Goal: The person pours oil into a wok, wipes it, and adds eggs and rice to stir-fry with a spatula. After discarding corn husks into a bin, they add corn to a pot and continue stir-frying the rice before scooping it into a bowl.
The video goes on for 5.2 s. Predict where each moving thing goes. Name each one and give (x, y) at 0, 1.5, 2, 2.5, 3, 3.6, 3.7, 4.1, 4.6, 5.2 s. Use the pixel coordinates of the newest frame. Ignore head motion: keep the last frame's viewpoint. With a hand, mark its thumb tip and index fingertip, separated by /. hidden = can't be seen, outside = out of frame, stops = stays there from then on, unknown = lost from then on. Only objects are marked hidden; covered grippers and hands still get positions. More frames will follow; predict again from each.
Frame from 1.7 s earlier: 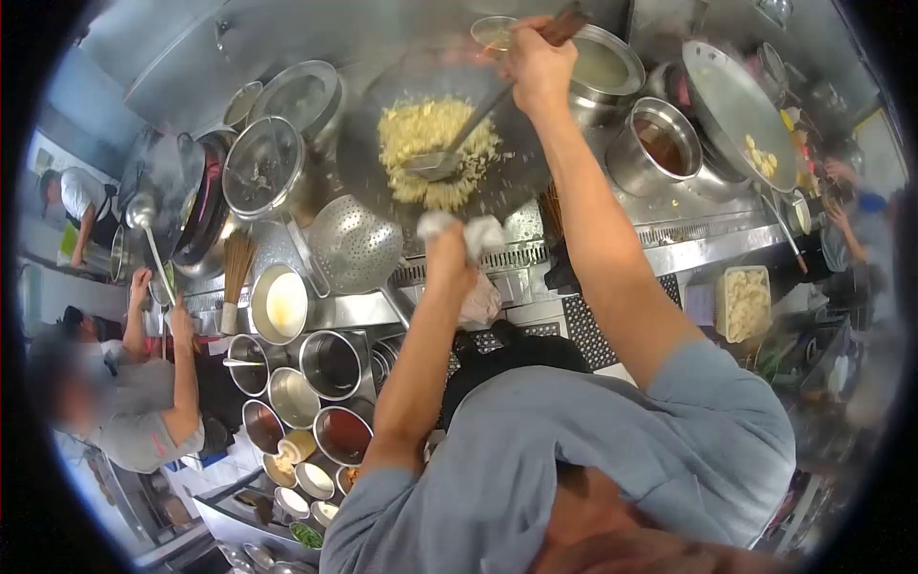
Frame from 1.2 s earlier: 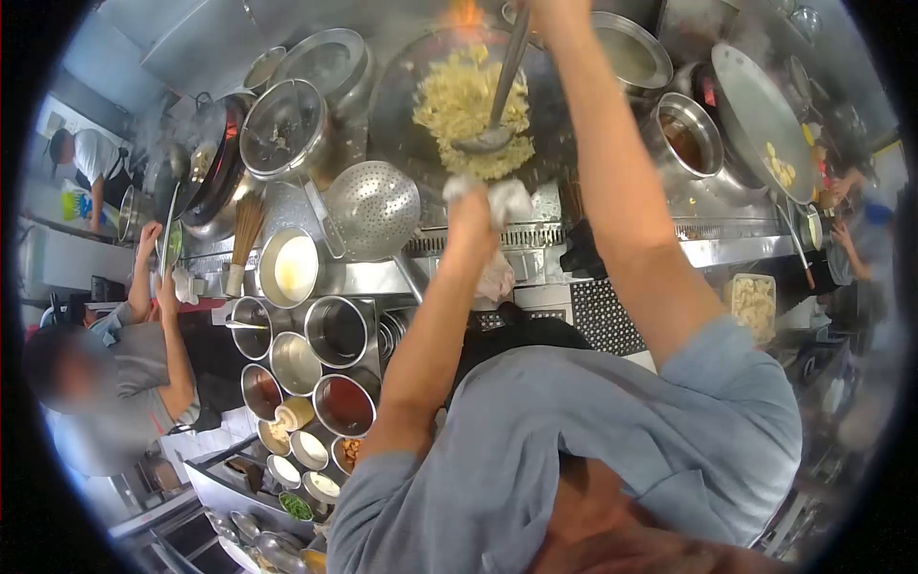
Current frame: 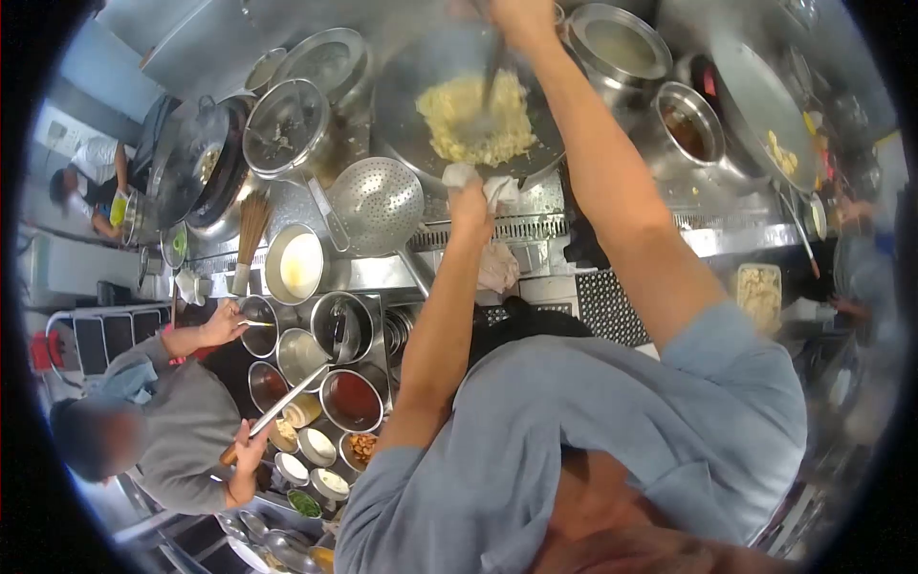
black wok: (470, 109) (463, 89) (461, 97) (464, 105) (475, 166) (654, 378) (654, 378) hidden hidden hidden
metal ladle with wooden handle: (491, 72) (491, 45) (484, 88) (504, 79) hidden hidden hidden hidden hidden hidden
white cloth: (482, 185) (469, 187) (463, 178) (476, 189) (503, 191) (606, 471) (606, 482) (550, 543) (485, 550) (474, 550)
left hand: (481, 192)/(482, 183) (466, 189)/(475, 185) (459, 171)/(463, 167) (471, 185)/(479, 189) (505, 200)/(513, 199) (600, 486)/(588, 471) (602, 498)/(589, 483) (546, 558)/(539, 559) (484, 551)/(482, 565) outside
right hand: outside outside (523, 34)/(524, 34) outside (564, 332)/(560, 319) (592, 400)/(591, 391) (582, 422)/(583, 414) (510, 538)/(506, 533) outside outside

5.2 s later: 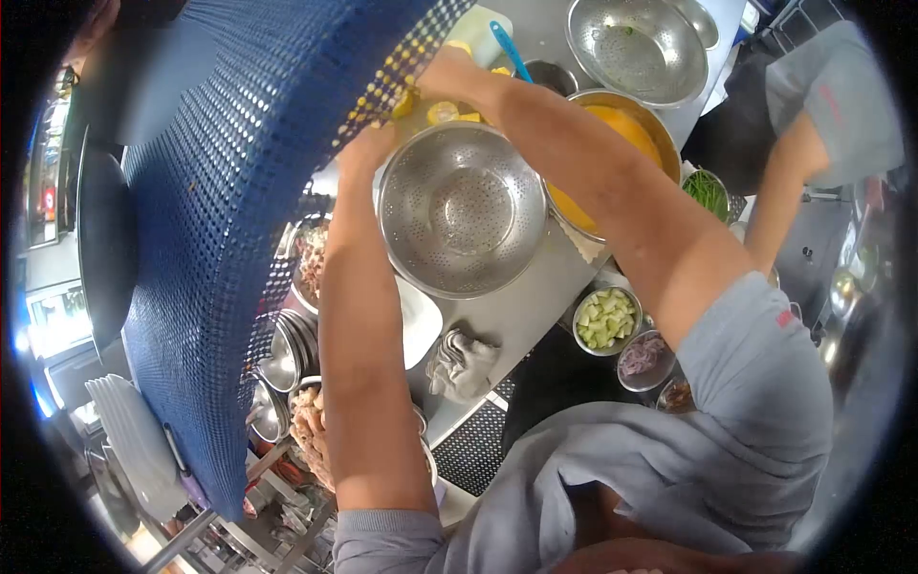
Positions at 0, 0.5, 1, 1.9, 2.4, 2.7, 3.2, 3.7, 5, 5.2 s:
steel colander bowl: (462, 210) (450, 226) (456, 228) (466, 232) (463, 237) (464, 235) (467, 236) (464, 238) (516, 366) (581, 428)
cut corn cob pieces: (438, 100) (468, 236) (468, 235) (466, 234) (463, 241) (468, 245) (461, 240) (459, 254) (508, 422) (561, 504)
left hand: (387, 125)/(368, 118) (411, 239)/(383, 217) unknown
right hand: (411, 80)/(405, 71) (444, 128)/(428, 113) unknown

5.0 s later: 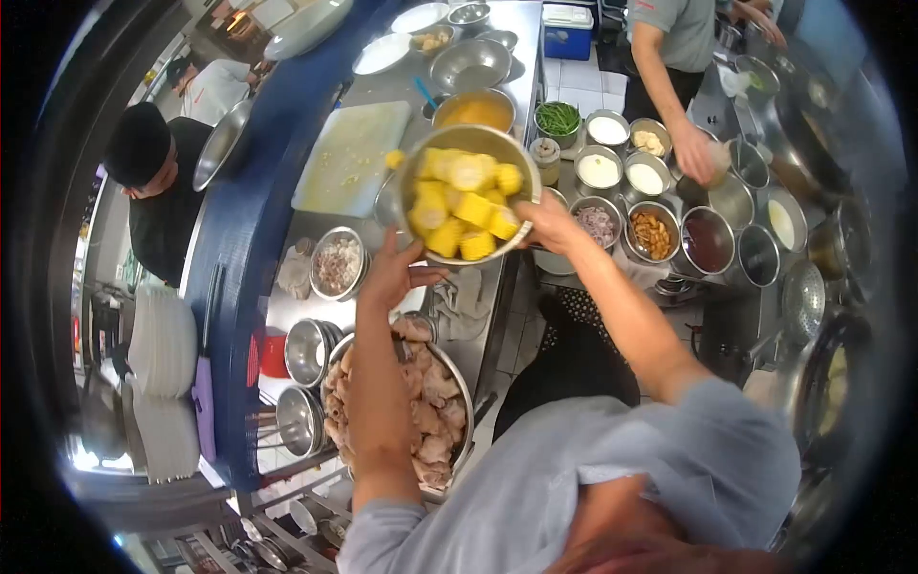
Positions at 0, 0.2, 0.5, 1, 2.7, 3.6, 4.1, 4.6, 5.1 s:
metal ladle with wooden handle: hidden hidden hidden (849, 372) (849, 372) (849, 372) (849, 372) (767, 200) hidden
steel colander bowl: (466, 194) (557, 232) (633, 286) (747, 292) hidden (439, 196) (439, 225) stops
cut corn cob pieces: (462, 201) (551, 240) (626, 288) (766, 297) hidden hidden hidden hidden hidden
left hand: (416, 241)/(406, 223) (389, 192)/(381, 187) (431, 119)/(419, 104) (591, 78)/(578, 53) unknown
right hand: (518, 212)/(509, 196) (604, 270)/(600, 246) (671, 319)/(670, 291) (766, 355)/(769, 337) unknown

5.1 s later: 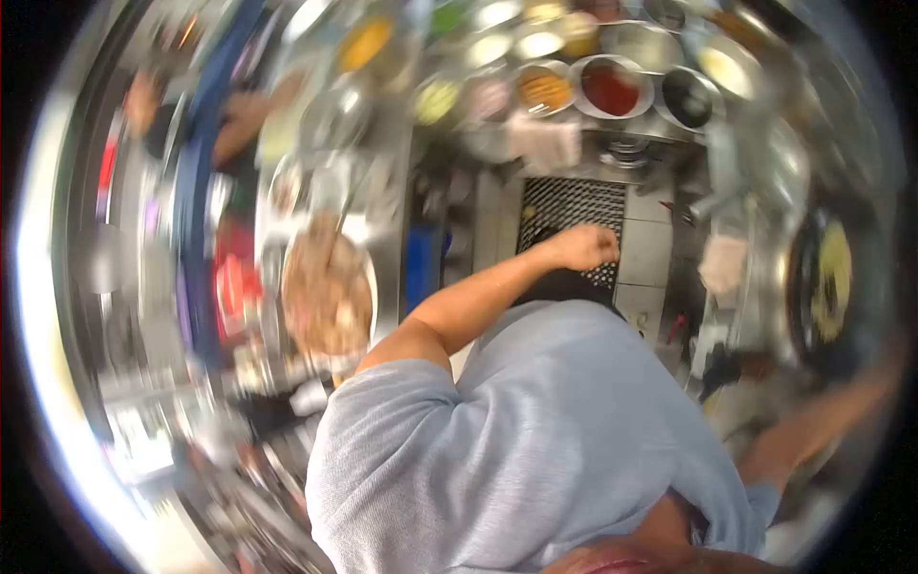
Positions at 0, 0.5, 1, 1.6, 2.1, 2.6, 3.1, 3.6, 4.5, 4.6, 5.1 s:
black wok: (832, 280) (832, 280) (832, 280) (832, 280) (872, 222) (879, 232) (891, 238) (899, 240) hidden hidden hidden
metal ladle with wooden handle: hidden hidden hidden hidden (884, 254) (876, 290) (876, 275) (883, 276) hidden hidden hidden
white cloth: hidden (363, 195) (453, 90) (844, 165) (843, 179) (839, 195) (841, 205) (835, 219) (518, 126) (510, 118) (729, 129)
squeeze bottle of oil: (578, 32) (578, 32) (578, 32) (578, 32) (578, 32) (578, 32) (578, 32) (578, 32) outside outside (861, 255)
left hand: (601, 252)/(598, 249) (383, 198)/(349, 202) (484, 71)/(481, 69) (864, 140)/(859, 173) (853, 187)/(852, 191) (856, 203)/(853, 204) (853, 213)/(851, 218) (850, 224)/(844, 231) (511, 92)/(545, 109) (500, 78)/(545, 108) (771, 103)/(766, 135)

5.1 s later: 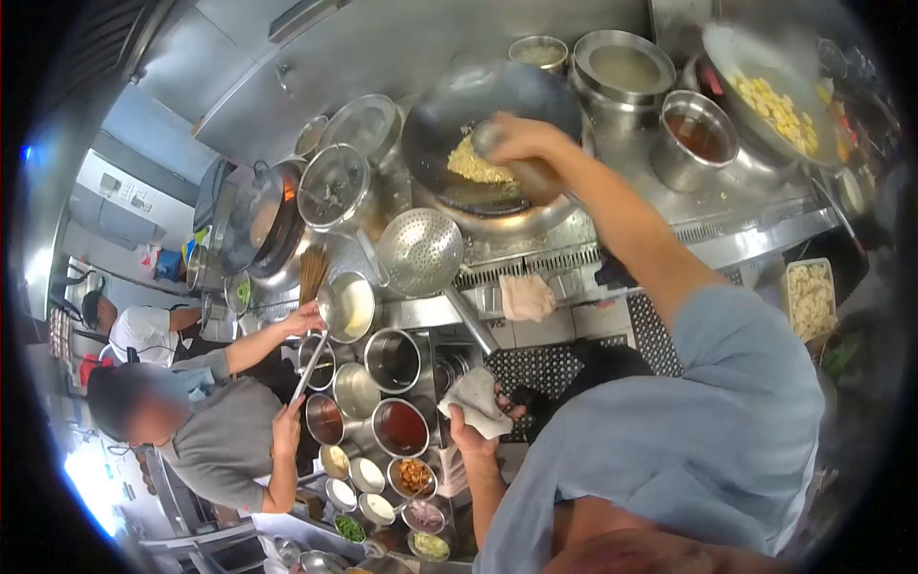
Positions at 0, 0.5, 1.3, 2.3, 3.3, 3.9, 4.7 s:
black wok: (491, 136) (491, 136) (491, 136) (484, 179) (488, 151) (529, 156) (655, 109)
metal ladle with wooden handle: hidden (457, 415) hidden (513, 201) (590, 159) (553, 268) (668, 208)
white cloth: (476, 402) (484, 473) (467, 458) (488, 284) (477, 225) (498, 271) (559, 209)
squeeze bottle of oil: (516, 161) (437, 470) (354, 446) stops
left hand: (448, 408)/(470, 378) (473, 471)/(487, 453) (451, 460)/(471, 437) (488, 253)/(486, 248) (494, 234)/(493, 224) (507, 264)/(502, 256) (572, 207)/(570, 207)
right hand: (492, 165)/(487, 133) (454, 489)/(414, 452) (602, 309)/(568, 333) (552, 264)/(545, 215) (612, 214)/(613, 186) (591, 315)/(587, 323) (672, 263)/(668, 265)

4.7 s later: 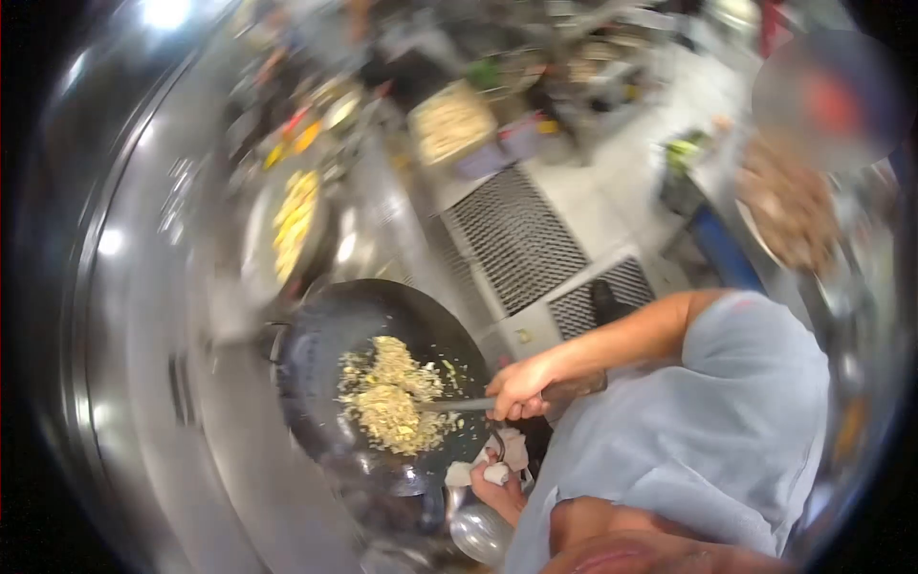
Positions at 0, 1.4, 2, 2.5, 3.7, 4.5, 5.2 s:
black wok: (382, 390) (598, 146) (575, 131) (567, 195) (562, 214) (597, 201) (587, 238)
metal ladle with wooden handle: (459, 405) (818, 233) (595, 193) (674, 189) (648, 230) (609, 230) (832, 259)
white cloth: (491, 466) (562, 235) (548, 216) (570, 288) (574, 324) (555, 250) (569, 267)
left hand: (486, 459)/(486, 456) (580, 230)/(576, 226) (545, 205)/(555, 206) (566, 264)/(571, 263) (582, 312)/(575, 304) (570, 258)/(568, 260) (573, 271)/(577, 270)
right hand: (499, 421)/(502, 420) (803, 266)/(807, 264) (646, 245)/(638, 229) (696, 253)/(688, 239) (667, 261)/(663, 257) (648, 265)/(635, 261) (819, 299)/(829, 290)

